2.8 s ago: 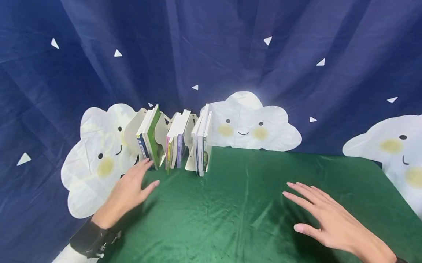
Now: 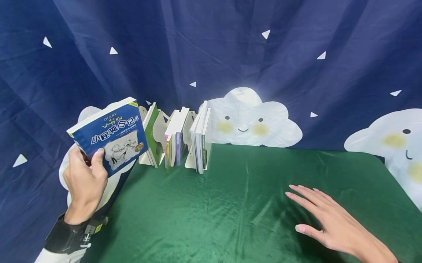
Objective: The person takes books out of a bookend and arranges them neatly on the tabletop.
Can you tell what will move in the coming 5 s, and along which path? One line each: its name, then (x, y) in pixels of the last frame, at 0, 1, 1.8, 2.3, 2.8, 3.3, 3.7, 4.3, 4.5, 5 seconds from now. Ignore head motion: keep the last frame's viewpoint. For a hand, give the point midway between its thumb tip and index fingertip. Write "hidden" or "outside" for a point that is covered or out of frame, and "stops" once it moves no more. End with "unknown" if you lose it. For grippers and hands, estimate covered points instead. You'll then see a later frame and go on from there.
blue Diary of a Wimpy Kid book: (111, 137) (188, 167) (227, 194) (229, 195) (232, 185) (237, 163) (233, 155) (227, 157) (225, 158) (225, 163)
left hand: (91, 148) (168, 164) (209, 181) (212, 183) (208, 170) (186, 169) (173, 173) (170, 176) (167, 176) (163, 176)
right hand: (295, 212) (288, 202) (252, 193) (249, 195) (251, 183) (254, 162) (250, 153) (240, 153) (238, 155) (239, 162)

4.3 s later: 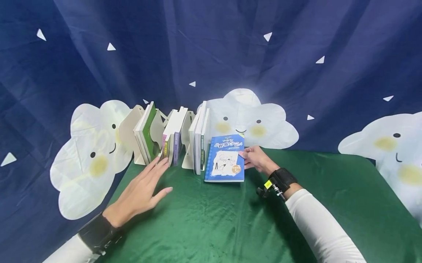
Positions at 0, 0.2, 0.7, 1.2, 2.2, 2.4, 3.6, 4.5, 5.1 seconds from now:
red book: (141, 134) (141, 134) (141, 134) (141, 134) (141, 134) (141, 134) (142, 134) (144, 137) (139, 145)
left hand: (168, 177) (165, 177) (161, 177) (161, 177) (159, 170) (151, 162) (142, 142) (147, 148) (140, 153)
right hand: (238, 154) (236, 156) (237, 163) (238, 167) (280, 189) (292, 194) (311, 213) stops

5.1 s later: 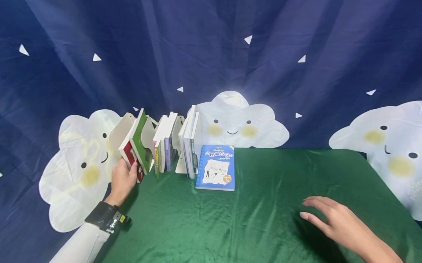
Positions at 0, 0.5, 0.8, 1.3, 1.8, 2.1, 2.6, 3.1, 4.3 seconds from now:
red book: (130, 152) (125, 156) (117, 156) (99, 150) (93, 153) (128, 159) (185, 179) (212, 196) (213, 201)
left hand: (131, 160) (121, 164) (111, 164) (95, 165) (88, 172) (120, 178) (170, 186) (196, 197) (196, 190)
right hand: (303, 212) (304, 211) (302, 210) (298, 209) (293, 204) (285, 198) (259, 193) (239, 195) (238, 206)

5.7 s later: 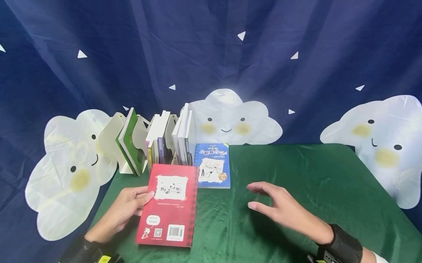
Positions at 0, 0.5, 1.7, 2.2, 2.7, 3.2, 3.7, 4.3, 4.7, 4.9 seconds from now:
red book: (169, 204) (165, 210) (163, 216) (164, 218) (166, 218) stops
green book: (130, 141) (130, 141) (130, 141) (130, 141) (130, 141) (130, 141) (130, 141) (130, 142) (127, 147) (125, 151)
left hand: (154, 193) (149, 198) (146, 206) (144, 213) (144, 202) (124, 157) (134, 155) (128, 158) (122, 162) (118, 165)
right hand: (249, 198) (262, 206) (270, 213) stops

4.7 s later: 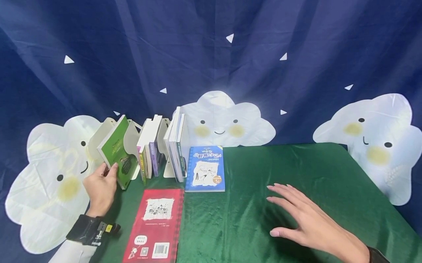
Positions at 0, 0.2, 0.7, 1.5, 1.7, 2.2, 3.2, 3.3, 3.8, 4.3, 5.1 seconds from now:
green book: (118, 153) (116, 157) (101, 161) (106, 170) (131, 174) (188, 188) (239, 210) (238, 208) (222, 208) (210, 218) (206, 226)
left hand: (113, 168) (108, 171) (86, 175) (82, 192) (106, 197) (164, 199) (212, 212) (211, 208) (191, 185) (161, 172) (132, 162)

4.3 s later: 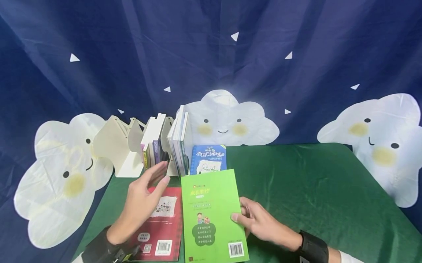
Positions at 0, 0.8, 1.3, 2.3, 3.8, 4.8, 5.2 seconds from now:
green book: (213, 217) (209, 224) stops
left hand: (165, 171) (136, 160) (137, 161) (135, 161) (138, 148) (142, 153) (140, 156)
right hand: (231, 212) (225, 222) (224, 229) (232, 238) (277, 212) (275, 230) (275, 231)

